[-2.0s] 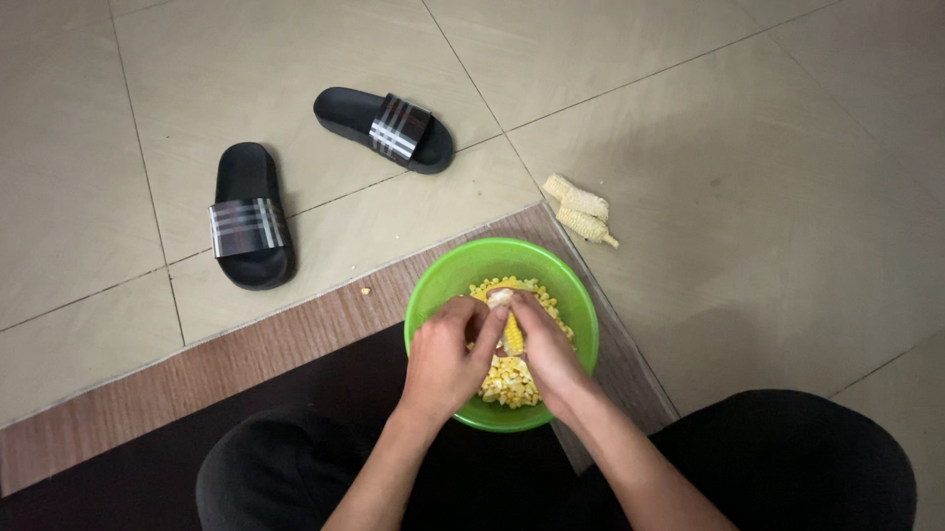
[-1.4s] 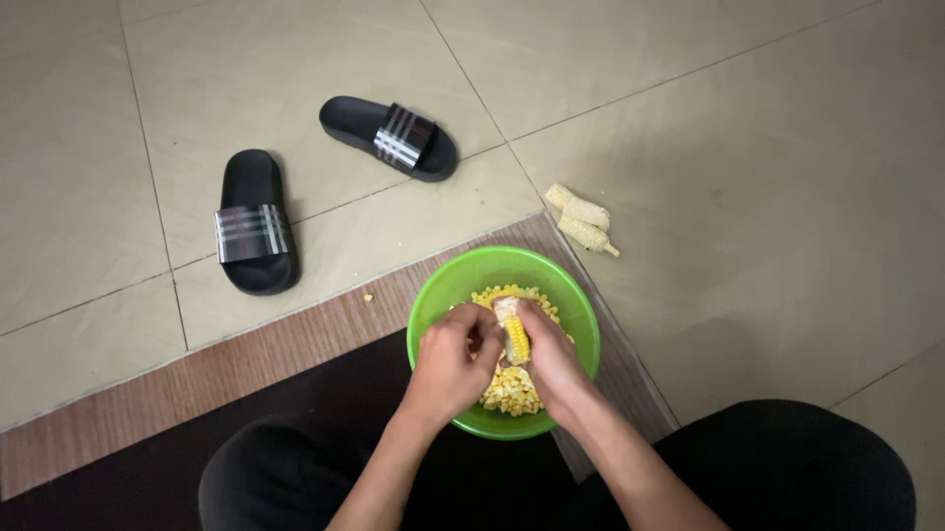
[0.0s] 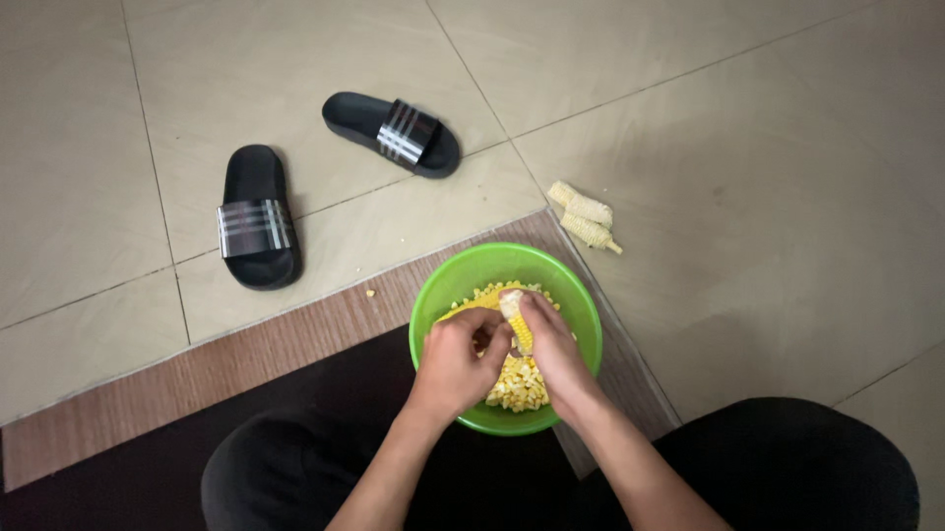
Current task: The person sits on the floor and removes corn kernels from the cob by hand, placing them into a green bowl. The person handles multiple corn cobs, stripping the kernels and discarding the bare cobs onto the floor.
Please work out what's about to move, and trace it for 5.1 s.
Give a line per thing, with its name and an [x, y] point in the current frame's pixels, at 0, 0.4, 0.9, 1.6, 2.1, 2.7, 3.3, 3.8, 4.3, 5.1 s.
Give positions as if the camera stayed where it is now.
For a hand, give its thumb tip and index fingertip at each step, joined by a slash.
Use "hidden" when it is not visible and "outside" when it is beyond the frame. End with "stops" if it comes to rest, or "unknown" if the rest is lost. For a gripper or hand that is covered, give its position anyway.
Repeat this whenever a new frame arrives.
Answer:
left hand: [512, 332]/[509, 332] [489, 331]/[494, 335] [510, 335]/[499, 336] [500, 332]/[503, 331] [506, 340]/[496, 339] [495, 337]/[502, 330] [496, 335]/[500, 334] [515, 342]/[508, 336] [502, 350]/[497, 347] [515, 340]/[507, 339]
right hand: [518, 292]/[513, 283] [510, 299]/[500, 287] [515, 298]/[502, 285] [518, 293]/[521, 290] [506, 301]/[494, 291] [524, 298]/[508, 295] [507, 297]/[506, 292] [516, 298]/[508, 289] [508, 303]/[493, 295] [527, 300]/[513, 295]

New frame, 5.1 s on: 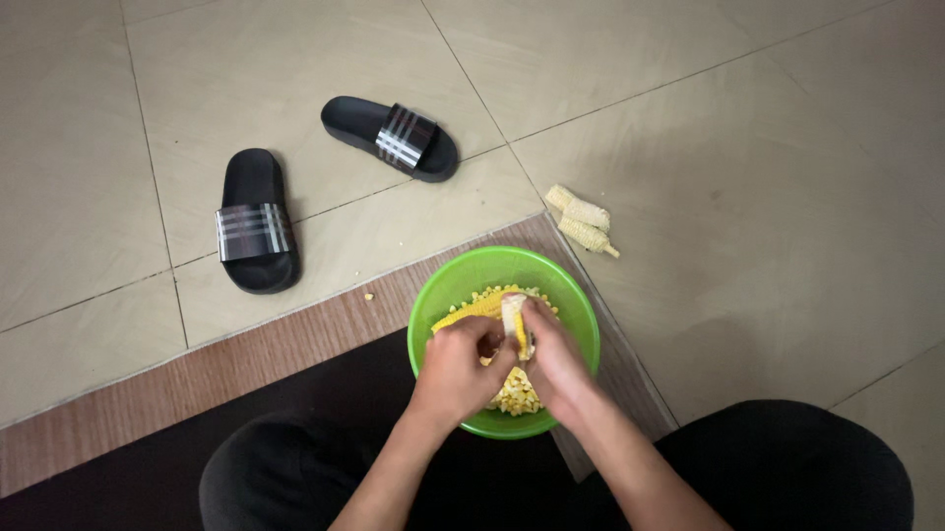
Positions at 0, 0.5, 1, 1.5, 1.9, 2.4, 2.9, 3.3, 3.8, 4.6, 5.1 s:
left hand: [513, 343]/[505, 343] [491, 342]/[496, 344] [505, 342]/[506, 338] [509, 351]/[499, 348] [510, 349]/[512, 344] [518, 347]/[508, 342] [507, 346]/[510, 340] [516, 357]/[504, 351] stops

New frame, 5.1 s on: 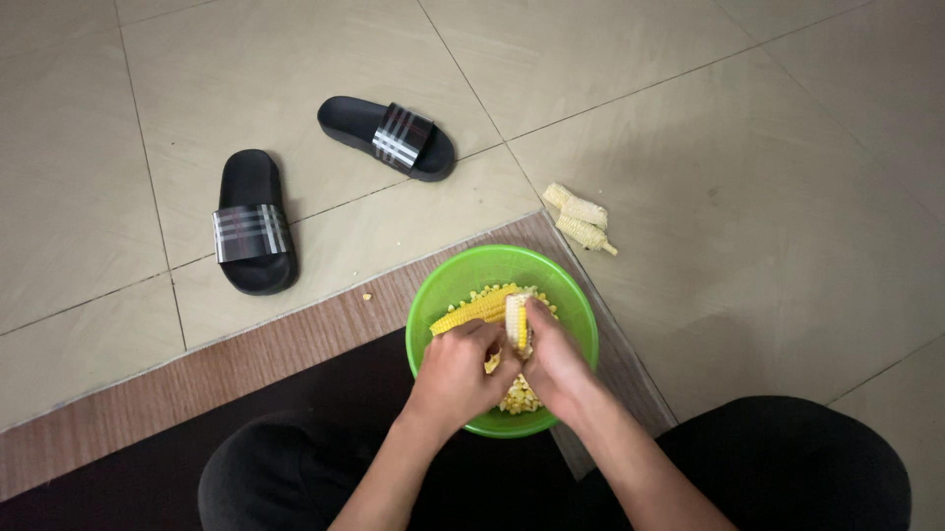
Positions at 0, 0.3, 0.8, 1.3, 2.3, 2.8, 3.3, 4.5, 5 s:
left hand: [512, 353]/[501, 359] [497, 353]/[490, 358] [499, 344]/[501, 344] [497, 319]/[492, 339] [503, 319]/[494, 342] [498, 327]/[507, 315] [500, 331]/[503, 313] [496, 328]/[503, 313] [496, 336]/[505, 321]
right hand: [527, 300]/[518, 295] [512, 309]/[503, 305] [533, 297]/[508, 297] [522, 296]/[500, 298] [509, 276]/[499, 292] [500, 315]/[505, 303] [501, 308]/[509, 302] [497, 319]/[507, 305] [550, 291]/[517, 299]

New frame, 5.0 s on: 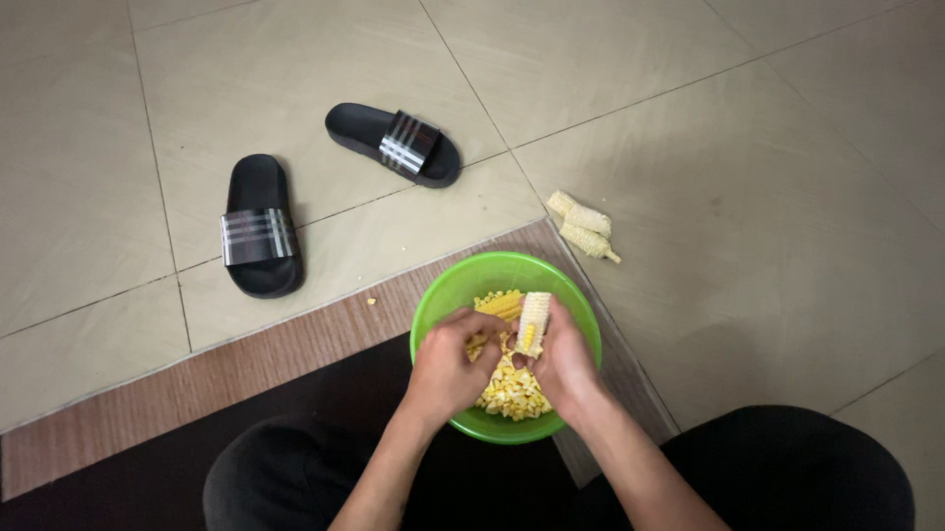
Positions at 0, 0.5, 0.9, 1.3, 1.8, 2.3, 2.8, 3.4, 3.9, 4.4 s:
short pale corn cob piece: [532, 324] [511, 338] [525, 324] [513, 333] [521, 327] [516, 333] [526, 326] stops
left hand: [500, 342]/[508, 327] [501, 348]/[501, 350] [506, 346]/[507, 341] [506, 349]/[501, 354] [513, 350]/[511, 350] [503, 352]/[503, 349] [516, 352]/[513, 345] [508, 350]/[505, 347] [511, 359]/[507, 361] [510, 352]/[505, 355]
right hand: [553, 298]/[521, 306] [516, 308]/[524, 305] [534, 303]/[515, 305] [513, 304]/[520, 301] [524, 304]/[523, 302] [525, 309]/[501, 311] [530, 300]/[531, 300] [538, 300]/[509, 298] [524, 303]/[523, 302] [532, 303]/[507, 302]

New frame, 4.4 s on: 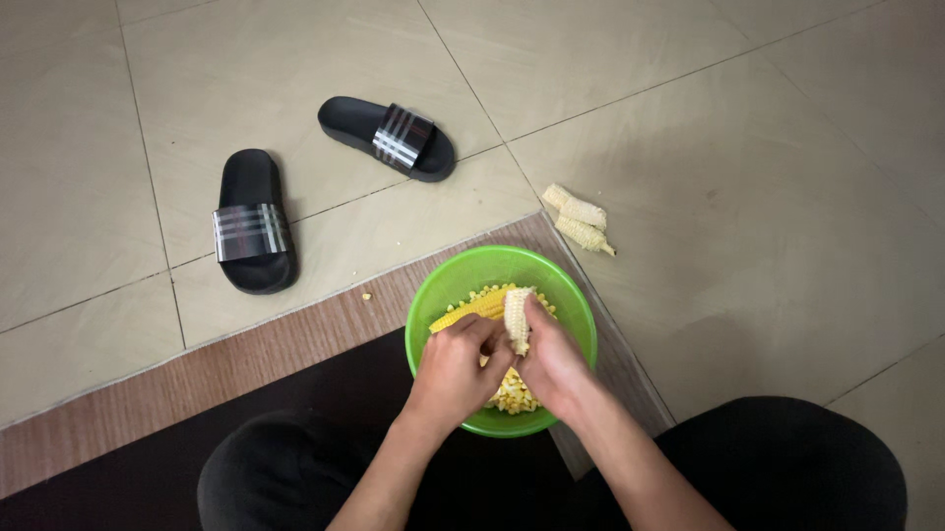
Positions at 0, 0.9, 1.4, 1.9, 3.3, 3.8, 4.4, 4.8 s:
short pale corn cob piece: [517, 320] [518, 319] [517, 318] [515, 319] [519, 320] [537, 309] [620, 261] [611, 258]
left hand: [505, 347]/[501, 349] [513, 354]/[504, 349] [509, 350]/[505, 350] [500, 342]/[502, 344] [502, 342]/[504, 347] [488, 341]/[494, 336] [482, 336]/[479, 325] [481, 351]/[464, 295]
right hand: [527, 297]/[502, 297] [530, 295]/[509, 295] [532, 293]/[503, 295] [527, 290]/[500, 292] [526, 292]/[518, 296] [537, 293]/[530, 290] [614, 271]/[627, 255] [595, 259]/[612, 236]

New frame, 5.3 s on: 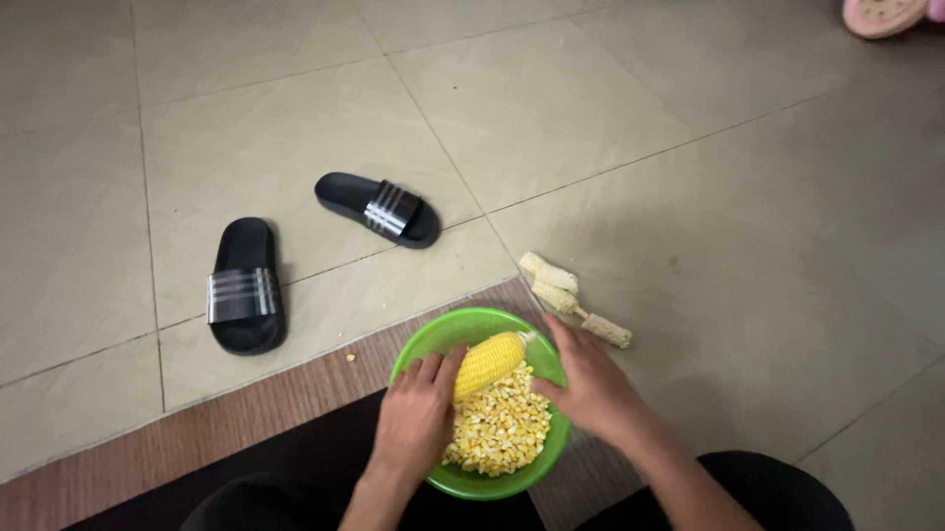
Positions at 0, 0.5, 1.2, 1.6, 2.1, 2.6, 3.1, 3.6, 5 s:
yellow ear of corn: [475, 370] [485, 422] [492, 429] [504, 462] [530, 411] [538, 358] [535, 364] [515, 374] [502, 384]
yellow half ear of corn: hidden hidden hidden hidden [476, 426] [417, 374] [352, 399] [342, 403] [342, 403]
left hand: [440, 401]/[461, 347] [466, 438]/[469, 407] [490, 447]/[479, 405] [502, 473]/[492, 450] [497, 441]/[487, 406] [464, 385]/[433, 349] [377, 406]/[344, 359] [430, 373]/[438, 357] [470, 404]/[466, 408]
right hand: [531, 384]/[546, 313] [507, 443]/[495, 397] [504, 443]/[505, 407] [517, 475]/[515, 451] [525, 441]/[516, 401] [522, 385]/[530, 337] [507, 383]/[519, 348] [493, 399]/[508, 349] [500, 409]/[488, 358]

